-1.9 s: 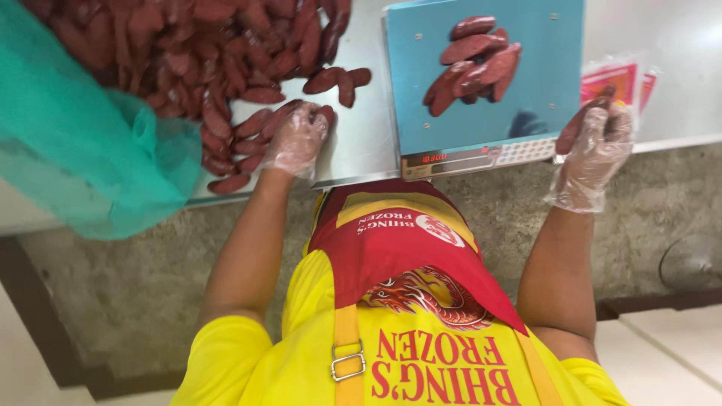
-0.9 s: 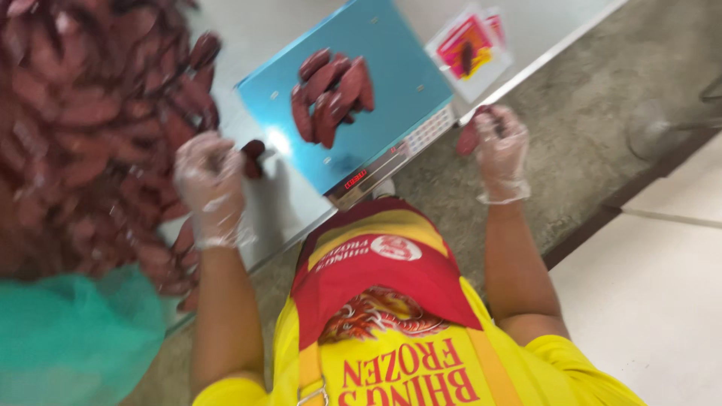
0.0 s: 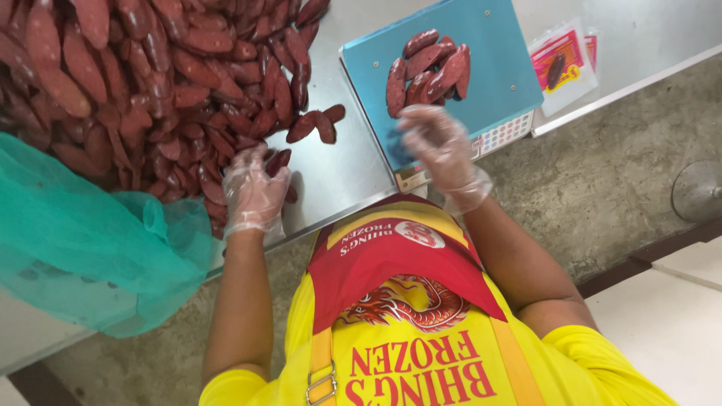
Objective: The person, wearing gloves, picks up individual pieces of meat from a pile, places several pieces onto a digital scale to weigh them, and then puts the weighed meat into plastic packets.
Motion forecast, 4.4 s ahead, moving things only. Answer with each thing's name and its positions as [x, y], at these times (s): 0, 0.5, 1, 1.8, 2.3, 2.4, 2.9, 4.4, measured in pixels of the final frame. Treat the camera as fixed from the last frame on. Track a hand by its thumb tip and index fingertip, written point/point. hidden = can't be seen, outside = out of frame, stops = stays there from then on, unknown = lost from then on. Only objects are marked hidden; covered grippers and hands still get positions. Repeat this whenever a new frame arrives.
bunch of red sausage slices: [429, 71] [429, 72] [410, 83] [360, 108] [392, 105] [422, 100] [589, 10] outside
left hand: [293, 166]/[276, 146] [436, 117]/[438, 20] [414, 105]/[399, 60] [342, 103]/[357, 81] [389, 91]/[386, 70] [421, 90]/[415, 64] [629, 13]/outside outside
right hand: [409, 137]/[408, 113] [428, 45]/[447, 11] [401, 73]/[408, 52] [345, 109]/[352, 92] [399, 85]/[390, 76] [442, 80]/[422, 82] [583, 13]/outside outside

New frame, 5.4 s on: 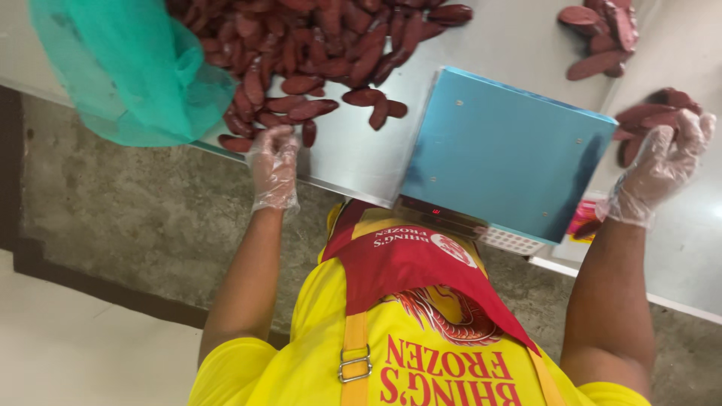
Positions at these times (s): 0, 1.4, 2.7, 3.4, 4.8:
bunch of red sausage slices: hidden hidden [338, 92] [522, 245] [362, 118]
left hand: [295, 142]/[292, 136] [288, 72]/[294, 64] [278, 80]/[281, 74] [241, 69]/[232, 55] [276, 93]/[290, 86]
right hand: [654, 132]/[677, 117] [335, 107]/[330, 96] [341, 118]/[337, 105] [511, 222]/[514, 215] [488, 163]/[517, 150]

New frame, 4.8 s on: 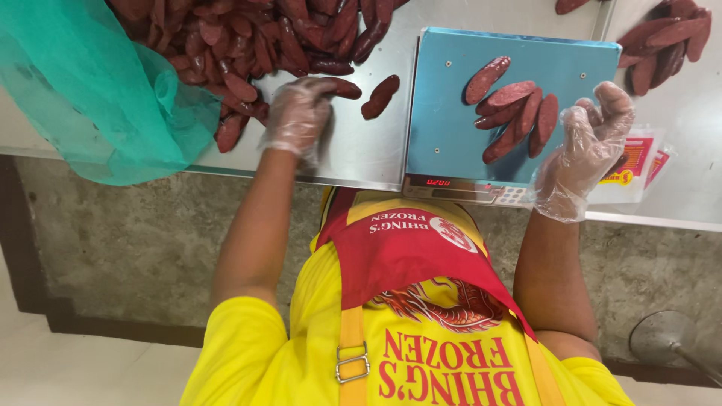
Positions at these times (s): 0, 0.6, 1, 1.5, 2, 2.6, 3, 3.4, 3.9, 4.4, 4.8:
left hand: [321, 100]/[333, 89] [308, 45]/[303, 23] [323, 17]/[313, 10] [443, 100]/[447, 61] [345, 61]/[340, 49] [273, 69]/[257, 52] [268, 62]/[253, 46] [264, 64]/[253, 53] [272, 59]/[253, 36] [271, 53]/[266, 41] [269, 48]/[272, 40]
right hand: [574, 115]/[608, 94] [571, 149]/[602, 134] [566, 150]/[597, 133] [559, 152]/[588, 136] [559, 146]/[588, 130] [546, 136]/[575, 115] [549, 139]/[579, 118] [545, 139]/[575, 120] [532, 137]/[559, 116] [527, 134]/[544, 112] [524, 131]/[539, 112]

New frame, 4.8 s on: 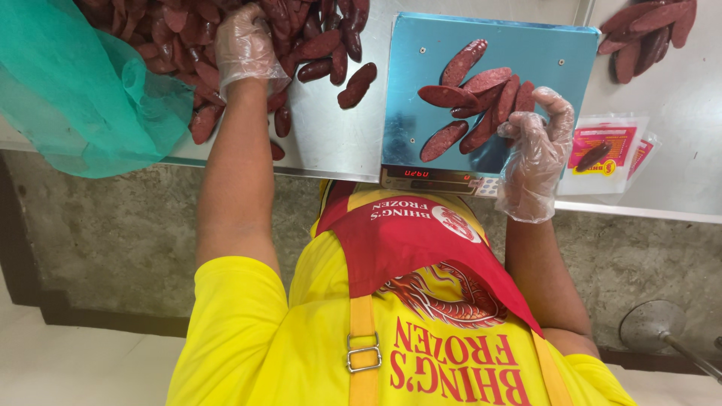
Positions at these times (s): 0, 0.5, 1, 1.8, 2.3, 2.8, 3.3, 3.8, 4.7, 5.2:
left hand: [256, 21]/[259, 12] [242, 46]/[227, 23] [417, 46]/[410, 15] outside [320, 57]/[322, 46] [303, 85]/[307, 79] [306, 50]/[302, 35] [328, 35]/[329, 26] [302, 79]/[301, 73] [275, 115]/[274, 112]
right hand: [528, 116]/[544, 95] [528, 118]/[553, 95] [532, 125]/[564, 103] [539, 129]/[567, 110] [546, 121]/[576, 102] [550, 121]/[578, 103] [554, 123]/[583, 104] [557, 125]/[587, 107] [517, 106]/[531, 88] [459, 95]/[454, 73]

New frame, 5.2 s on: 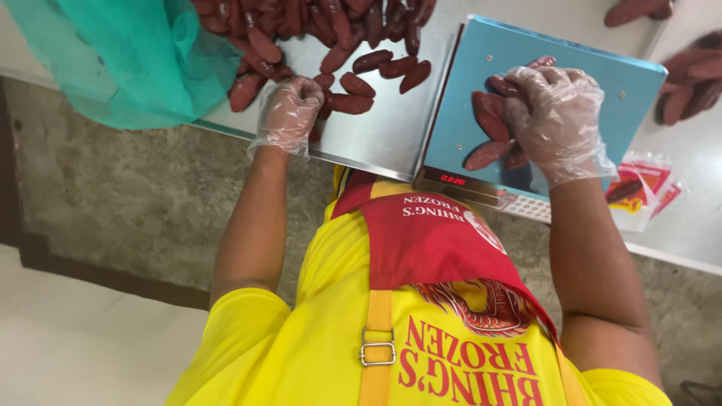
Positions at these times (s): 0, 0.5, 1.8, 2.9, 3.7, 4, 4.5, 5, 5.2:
bunch of red sausage slices: [513, 115] [513, 115] [513, 115] [513, 115] [513, 115] [513, 115] [510, 97] [541, 80] [565, 80]
left hand: [321, 93]/[319, 91] [272, 59]/[251, 40] [280, 35]/[258, 36] [389, 51]/[394, 41] [359, 33]/[367, 26] [371, 52]/outside [464, 126]/[534, 73] [509, 56]/[534, 45] [512, 50]/[533, 42]
right hand: [515, 105]/[515, 82] [541, 103]/[552, 86] [577, 118]/[588, 108] [649, 146]/[663, 134] [540, 113]/[575, 83] [510, 146]/[575, 119] [515, 136]/[562, 88] [559, 103]/[574, 72] [594, 98]/[600, 84]

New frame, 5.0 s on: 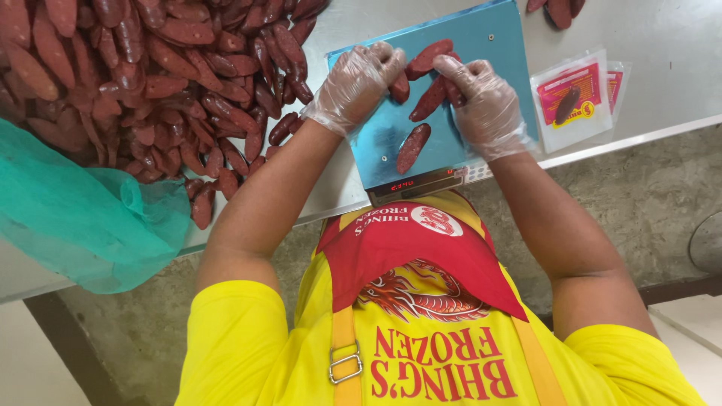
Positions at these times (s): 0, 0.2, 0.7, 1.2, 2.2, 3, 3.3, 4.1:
bunch of red sausage slices: [423, 85] [446, 68] [487, 62] [482, 99] [576, 50] outside [676, 12] [676, 12]
clear plastic packet with red and yellow label: [571, 101] [571, 101] [571, 101] [571, 101] [571, 101] [571, 101] [554, 104] [537, 103]
left hand: [392, 78]/[404, 61] [389, 74]/[400, 61] [394, 99]/[391, 87] [423, 157]/[421, 123] [521, 95]/[522, 47] [590, 36]/[586, 16] [523, 105]/[515, 90] [510, 133]/[506, 126]
right hand: [455, 86]/[446, 61] [480, 64]/[476, 52] [460, 39]/[454, 15] [441, 116]/[421, 97] [540, 66]/[517, 40] [618, 25]/outside [592, 57]/[603, 27] [532, 117]/[532, 112]

